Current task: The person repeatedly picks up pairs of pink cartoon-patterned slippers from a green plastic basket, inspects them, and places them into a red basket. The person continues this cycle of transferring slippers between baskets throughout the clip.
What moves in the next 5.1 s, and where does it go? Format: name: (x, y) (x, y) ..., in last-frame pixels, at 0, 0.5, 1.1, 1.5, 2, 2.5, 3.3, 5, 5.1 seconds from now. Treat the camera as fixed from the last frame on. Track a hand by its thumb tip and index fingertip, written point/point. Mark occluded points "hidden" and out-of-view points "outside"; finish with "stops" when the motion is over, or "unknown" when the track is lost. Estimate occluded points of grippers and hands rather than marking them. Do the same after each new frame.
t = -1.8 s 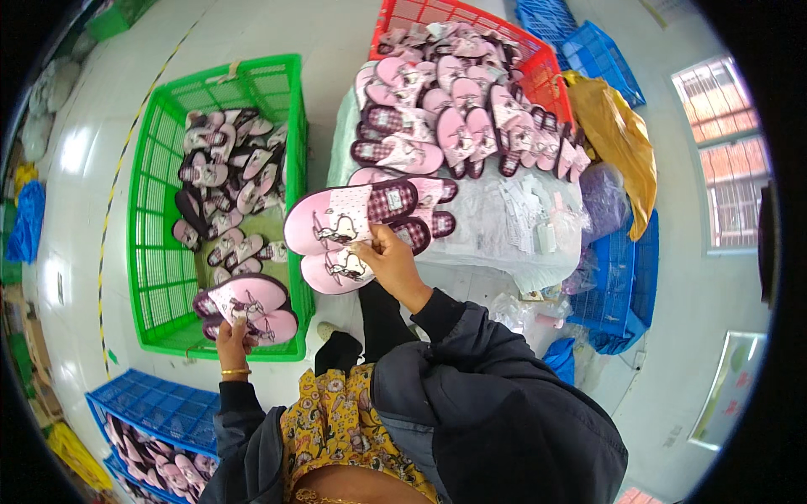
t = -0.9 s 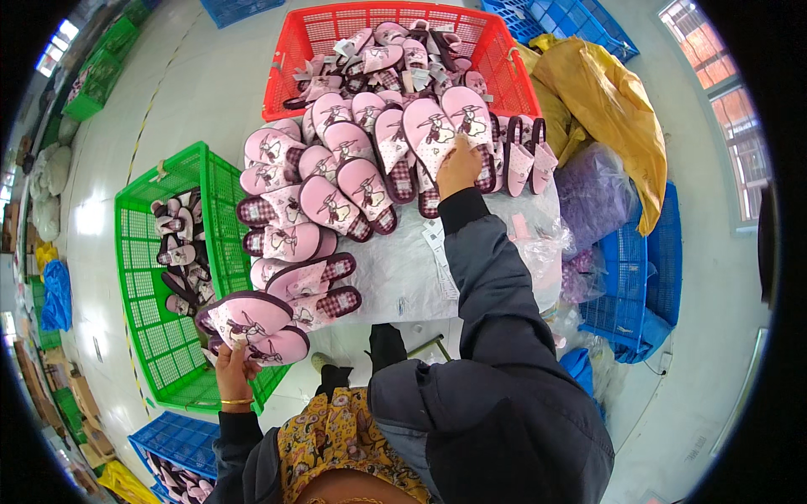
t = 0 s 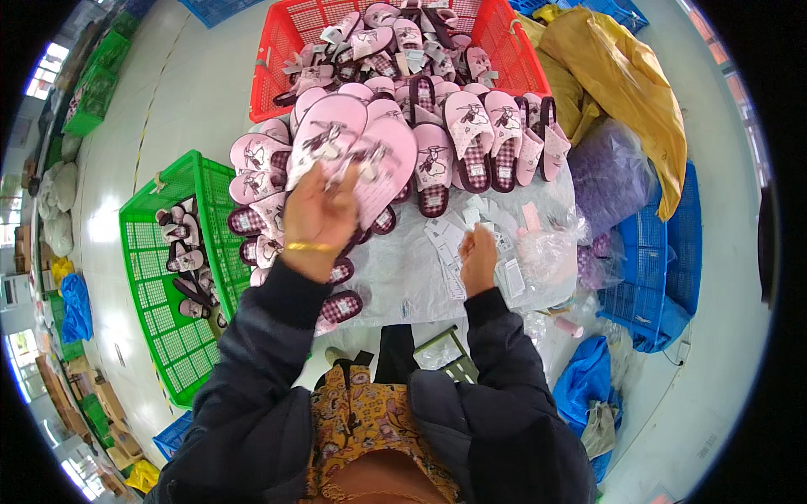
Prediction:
green plastic basket: (180, 271) (180, 271) (180, 271) (180, 271) (215, 318) (216, 314) (201, 314) (210, 307) (210, 307)
pair of pink cartoon slippers: (351, 157) (406, 144) (424, 143) (424, 143) (424, 143) (424, 143) hidden hidden hidden
left hand: (314, 165)/(328, 162) (405, 137)/(422, 144) (244, 342)/(253, 333) (252, 398)/(256, 397) (259, 410)/(256, 421) (266, 411)/(267, 415) (220, 388)/(222, 387) (211, 326)/(213, 325) (213, 325)/(215, 325)
right hand: (481, 227)/(476, 233) (473, 268)/(467, 269) (299, 330)/(300, 326) (240, 384)/(243, 378) (243, 287)/(253, 273) (236, 292)/(242, 289) (208, 345)/(215, 349) (214, 313)/(217, 313) (218, 316)/(222, 315)

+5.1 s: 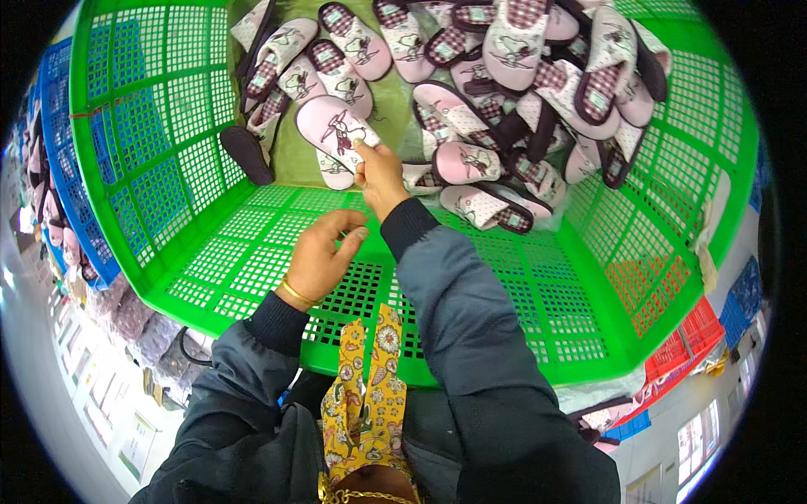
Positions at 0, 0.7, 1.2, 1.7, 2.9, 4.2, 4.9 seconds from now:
pair of pink cartoon slippers: (338, 136) (357, 152) (313, 148) (319, 152) (255, 187) (219, 203) (279, 329)
pair of pink cartoon slippers: (469, 165) (469, 165) (469, 165) (469, 165) (443, 165) (450, 256) (513, 501)
left hand: (358, 229)/(357, 220) (297, 163)/(296, 153) (303, 171)/(306, 160) (303, 153)/(307, 144) (242, 226)/(230, 217) (219, 204)/(218, 196) (254, 318)/(247, 283)
right hand: (362, 140)/(364, 146) (356, 169)/(362, 162) (322, 185)/(318, 170) (421, 208)/(423, 191) (449, 175)/(453, 175) (442, 373)/(474, 346) outside

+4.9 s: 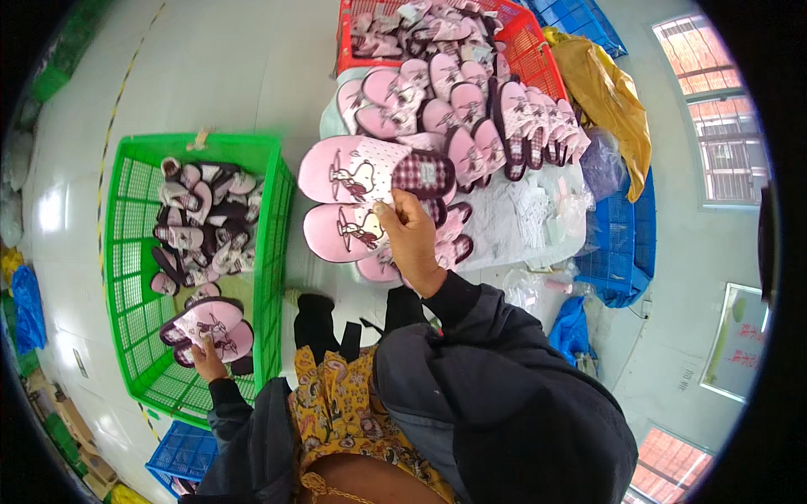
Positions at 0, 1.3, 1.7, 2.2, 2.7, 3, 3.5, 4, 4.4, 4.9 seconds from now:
pair of pink cartoon slippers: (208, 333) (424, 202) (418, 177) (415, 157) (415, 157) (415, 157) (415, 157) hidden hidden hidden
pair of pink cartoon slippers: (372, 198) (439, 98) (439, 98) (439, 98) (439, 98) (439, 98) (439, 98) hidden hidden hidden
pair of pink cartoon slippers: hidden hidden hidden hidden (171, 240) (171, 240) (177, 235) (228, 281) (249, 289) (252, 271)
left hand: (205, 338)/(204, 339) (411, 202)/(398, 213) (426, 175)/(405, 172) (322, 262)/(306, 251) (248, 329)/(241, 327) (206, 288)/(199, 286) (192, 243)/(181, 238) (232, 286)/(227, 293) (261, 293)/(254, 294) (262, 271)/(259, 265)
right hand: (377, 209)/(382, 198) (509, 185)/(502, 184) (522, 214)/(515, 212) (419, 209)/(413, 202) (233, 271)/(234, 267) (238, 232)/(236, 226) (264, 223)/(263, 220) (262, 225)/(261, 221) (234, 252)/(230, 248) (227, 248)/(220, 244)

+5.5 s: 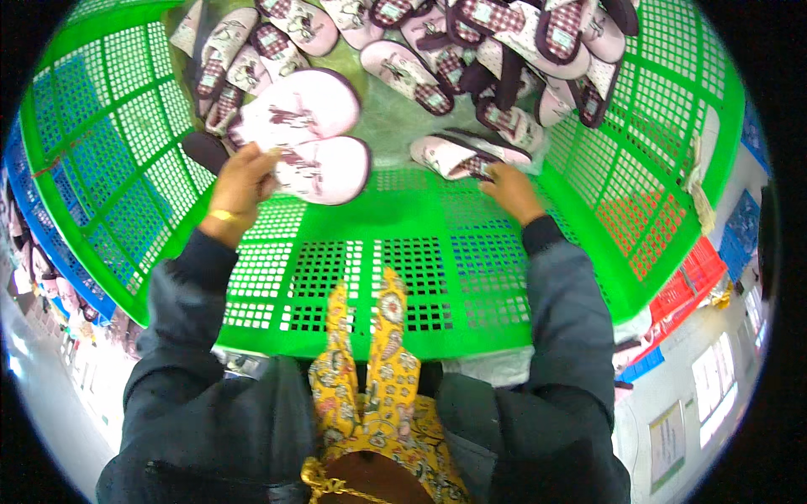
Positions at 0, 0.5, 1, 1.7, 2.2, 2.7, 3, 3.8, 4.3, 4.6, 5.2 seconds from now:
pair of pink cartoon slippers: (300, 136) (199, 180) (150, 166) (159, 159) (159, 163) (159, 163) (155, 162) (152, 150) (157, 158) (168, 167) (176, 217)
pair of pink cartoon slippers: (456, 157) (459, 156) (374, 114) (349, 98) (349, 98) (349, 98) (349, 98) (349, 98) (360, 93) (359, 109) outside
single pink cartoon slipper: (406, 76) (406, 76) (406, 76) (415, 74) (402, 93) (415, 100) (377, 90) (274, 123) (274, 123) (274, 123) hidden
left hand: (279, 152)/(283, 154) (196, 195)/(199, 192) (161, 195)/(163, 189) (156, 202)/(154, 186) (155, 201)/(153, 186) (156, 199)/(156, 188) (157, 200)/(158, 187) (151, 209)/(146, 191) (161, 204)/(157, 187) (182, 187)/(184, 182) (166, 197)/(153, 212)
right hand: (481, 189)/(488, 175) (446, 157)/(458, 163) (370, 114)/(373, 97) (424, 80)/(434, 84) (416, 97)/(422, 90) (415, 106)/(413, 97) (380, 129)/(375, 123) (361, 15)/(364, 9) (371, 107)/(360, 96) (375, 116)/(375, 107) (492, 490)/(509, 471)

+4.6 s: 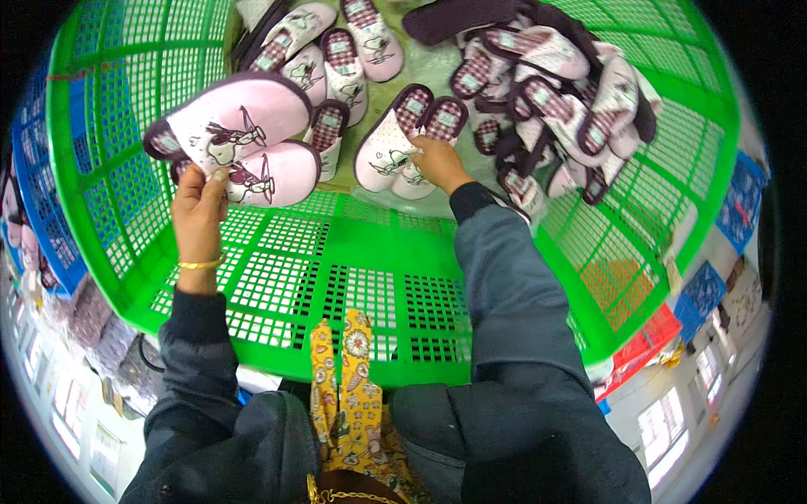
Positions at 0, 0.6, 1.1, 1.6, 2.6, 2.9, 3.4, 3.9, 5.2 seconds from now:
pair of pink cartoon slippers: (236, 142) (261, 165) (359, 353) (419, 480) outside outside (520, 449) (514, 458) (518, 459)
pair of pink cartoon slippers: (410, 145) (574, 501) outside (457, 478) (482, 458) (484, 453) (480, 463) stops
left hand: (224, 170)/(227, 165) (228, 176)/(204, 189) (314, 347)/(277, 363) (402, 491)/(387, 502) outside outside (514, 460)/(523, 454) (507, 470)/(522, 464) (299, 268)/(297, 252)
right hand: (417, 155)/(416, 146) (538, 482)/(546, 466) (468, 503)/(456, 501) (455, 468)/(455, 461) (485, 442)/(475, 437) (483, 440)/(477, 428) (410, 420)/(409, 416) (429, 452)/(428, 447) (494, 474)/(497, 457)

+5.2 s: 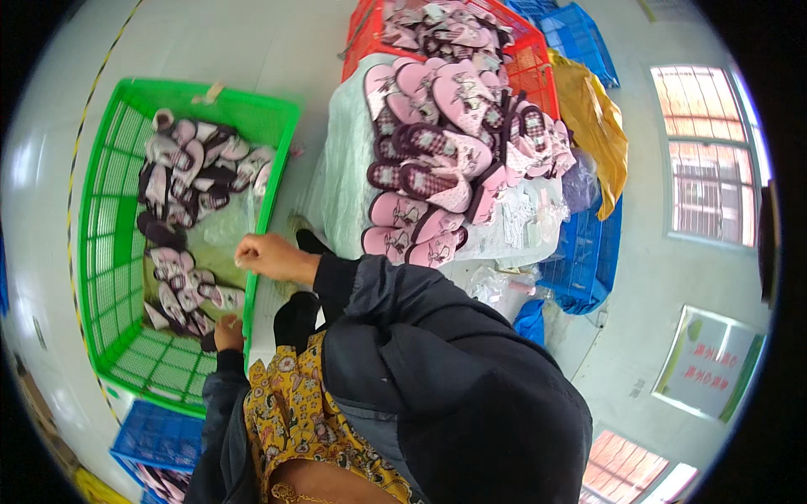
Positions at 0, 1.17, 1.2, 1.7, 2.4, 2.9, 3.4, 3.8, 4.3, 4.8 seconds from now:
single pink cartoon slipper: hidden hidden hidden hidden hidden hidden (213, 230) (214, 254) (213, 257) (222, 273)
left hand: (238, 321)/(235, 320) (200, 313)/(200, 315) (201, 316)/(200, 317) (238, 324)/(236, 326) (252, 306)/(247, 305) (256, 305)/(248, 305) (249, 302)/(242, 300) (226, 285)/(223, 285) (229, 289)/(227, 289) (237, 284)/(237, 286)
right hand: (241, 263)/(244, 257) (263, 235)/(266, 233) (261, 236)/(264, 233) (236, 208)/(238, 207) (184, 127)/(190, 116) (192, 153)/(189, 136) (218, 251)/(207, 245) (224, 228)/(225, 226) (224, 268)/(216, 264) (242, 266)/(243, 262)

